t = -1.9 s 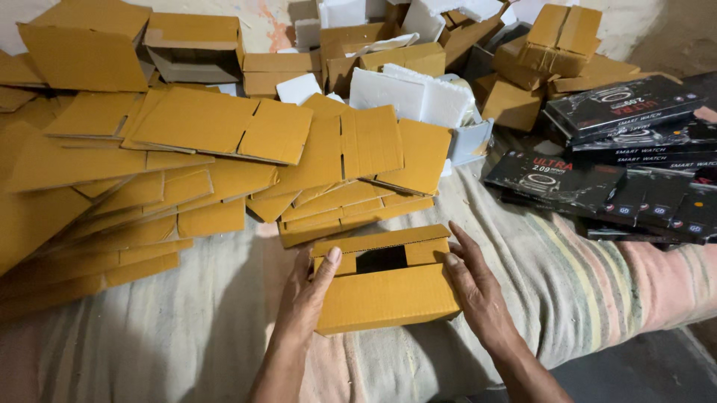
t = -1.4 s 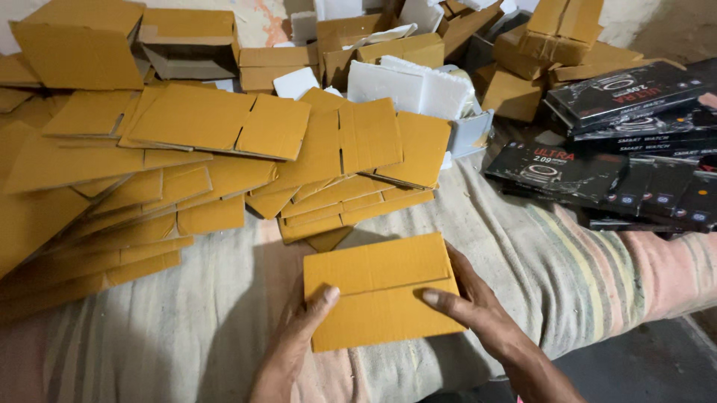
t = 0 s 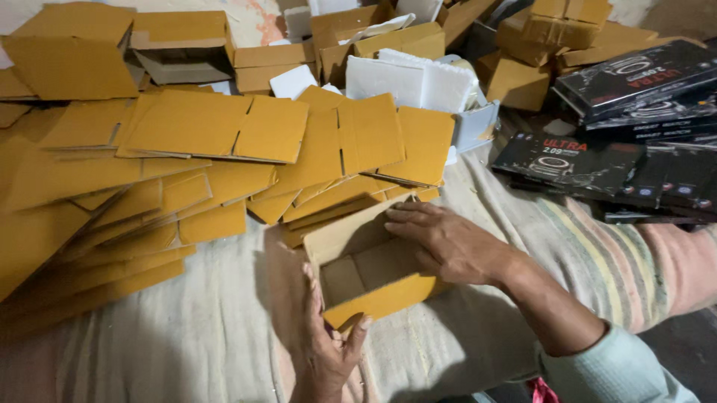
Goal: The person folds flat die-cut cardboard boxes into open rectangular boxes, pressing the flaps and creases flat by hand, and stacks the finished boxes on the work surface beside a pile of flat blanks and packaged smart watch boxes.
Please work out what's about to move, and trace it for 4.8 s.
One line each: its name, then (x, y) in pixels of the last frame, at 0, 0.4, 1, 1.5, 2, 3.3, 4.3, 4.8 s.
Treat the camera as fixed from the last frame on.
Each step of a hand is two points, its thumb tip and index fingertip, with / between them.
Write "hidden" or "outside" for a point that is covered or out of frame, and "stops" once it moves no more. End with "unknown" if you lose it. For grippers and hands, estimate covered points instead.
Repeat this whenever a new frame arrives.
small yellow-brown cardboard box: (374, 266) (372, 265) (375, 269) (385, 267) (384, 284) (387, 291) (383, 298) (385, 298)
left hand: (367, 319)/(313, 282) (353, 313)/(352, 293) (334, 287)/(309, 251) (316, 277)/(317, 250) (327, 284)/(332, 266) (389, 252)/(381, 259) (349, 263)/(343, 264) (395, 264)/(385, 260)
right hand: (418, 258)/(389, 221) (424, 263)/(417, 244) (421, 253)/(436, 204) (315, 288)/(323, 245) (382, 261)/(398, 242) (410, 263)/(414, 250) stops

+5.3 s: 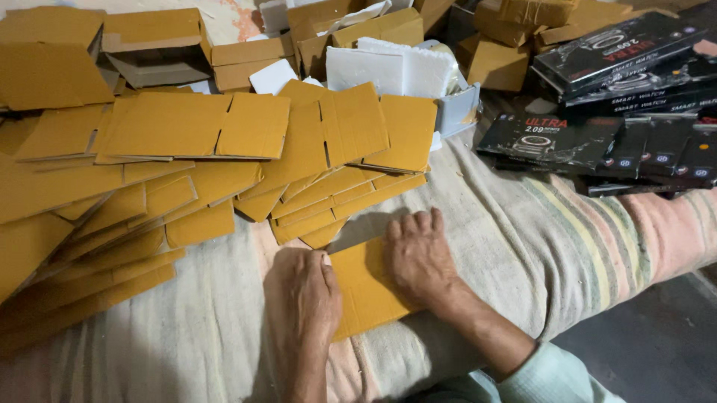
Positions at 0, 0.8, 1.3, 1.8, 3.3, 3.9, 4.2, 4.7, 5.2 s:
small yellow-brown cardboard box: (369, 285) (368, 288) (378, 282) (393, 284) (400, 281) (397, 279) (393, 280) (389, 280) (387, 282)
left hand: (327, 263)/(322, 258) (323, 262)/(321, 266) (315, 260)/(314, 256) (332, 258)/(333, 259) (408, 356)/(365, 271) (377, 318)/(376, 262) (380, 334)/(339, 271) (350, 289)/(323, 254) (371, 261)/(354, 236)
right hand: (395, 256)/(399, 235) (383, 254)/(388, 236) (356, 267)/(362, 253) (339, 268)/(351, 256) (384, 329)/(382, 272) (405, 314)/(392, 264) (424, 319)/(429, 251) (413, 264)/(429, 222) (388, 262)/(395, 225)

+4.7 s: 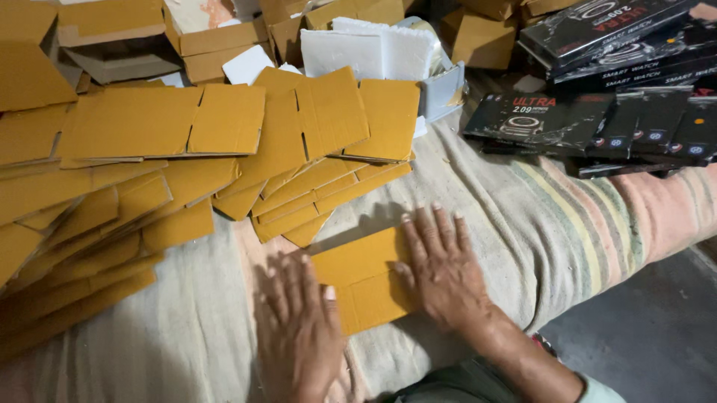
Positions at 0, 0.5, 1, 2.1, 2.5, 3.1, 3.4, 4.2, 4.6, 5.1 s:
left hand: (330, 290)/(300, 253) (351, 259)/(332, 233) (346, 264)/(333, 233) (342, 262)/(332, 245) (316, 266)/(299, 246) (312, 280)/(264, 258) (353, 261)/(301, 238) (350, 306)/(321, 270) (376, 354)/(350, 274) (365, 332)/(327, 273)
right hand: (395, 260)/(410, 215) (369, 258)/(376, 218) (355, 259)/(365, 231) (376, 252)/(375, 224) (411, 234)/(405, 208) (410, 244)/(423, 199) (371, 256)/(386, 208) (393, 277)/(398, 229) (376, 331)/(359, 273) (421, 295)/(401, 241)

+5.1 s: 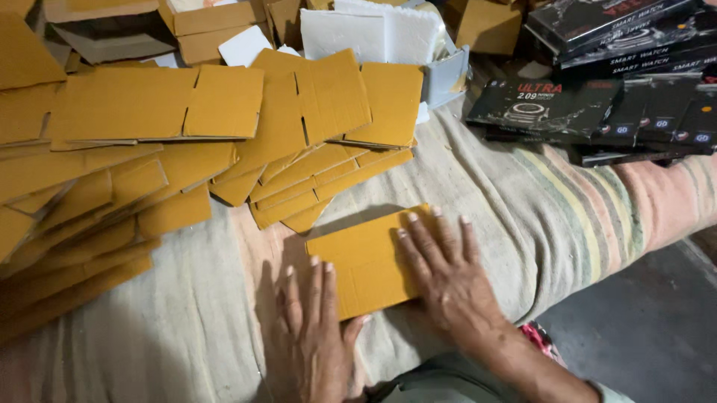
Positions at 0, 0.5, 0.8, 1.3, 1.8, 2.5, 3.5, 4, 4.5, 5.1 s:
left hand: (365, 318)/(328, 258) (355, 315)/(321, 267) (375, 319)/(354, 257) (353, 289)/(331, 255) (337, 232)/(331, 237) (347, 230)/(330, 236) (367, 288)/(342, 244) (352, 257)/(328, 226) (351, 248)/(328, 228) (343, 245)/(325, 227)
right hand: (423, 282)/(403, 227) (420, 285)/(398, 232) (382, 296)/(366, 242) (383, 290)/(382, 232) (372, 226)/(385, 217) (370, 224)/(396, 214) (389, 278)/(391, 225) (379, 245)/(385, 206) (376, 247)/(382, 209) (403, 245)/(384, 204)

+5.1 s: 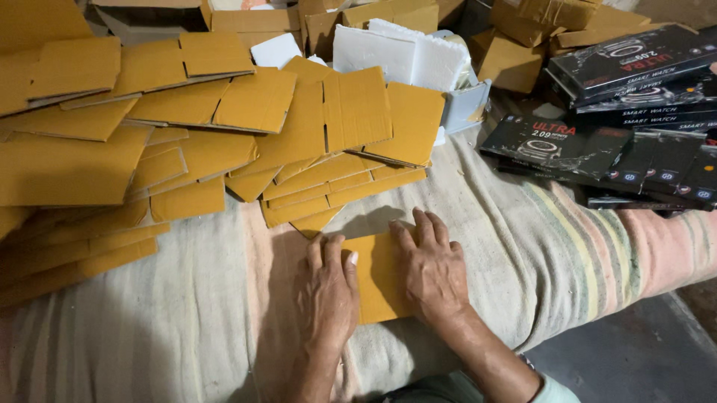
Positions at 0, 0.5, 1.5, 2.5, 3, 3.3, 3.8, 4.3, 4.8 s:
right hand: (411, 263)/(397, 221) (402, 253)/(405, 218) (399, 254)/(406, 217) (406, 253)/(408, 219) (406, 259)/(404, 223) (384, 264)/(406, 221) (401, 260)/(406, 220) stops

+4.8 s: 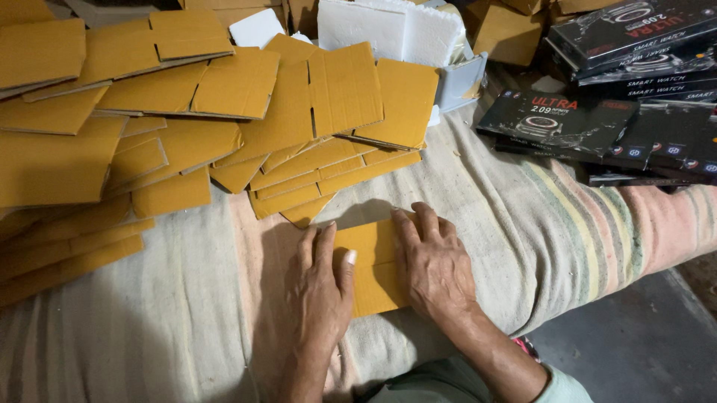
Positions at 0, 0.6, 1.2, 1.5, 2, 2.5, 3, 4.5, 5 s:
small yellow-brown cardboard box: (379, 268) (380, 267) (380, 268) (378, 269) (376, 269) (372, 270) (371, 269) (244, 279) hidden
left hand: (353, 255)/(329, 225) (348, 257)/(329, 227) (348, 257)/(330, 228) (339, 258)/(329, 227) (340, 260)/(308, 225) (340, 261)/(292, 230) (352, 265)/(296, 230) (308, 261)/(317, 244) (323, 265)/(330, 252)
right hand: (396, 245)/(399, 208) (382, 255)/(403, 213) (398, 248)/(402, 208) (404, 250)/(401, 209) (389, 252)/(401, 211) (388, 255)/(400, 213) (376, 261)/(401, 215) (325, 254)/(322, 228) (329, 271)/(321, 262)

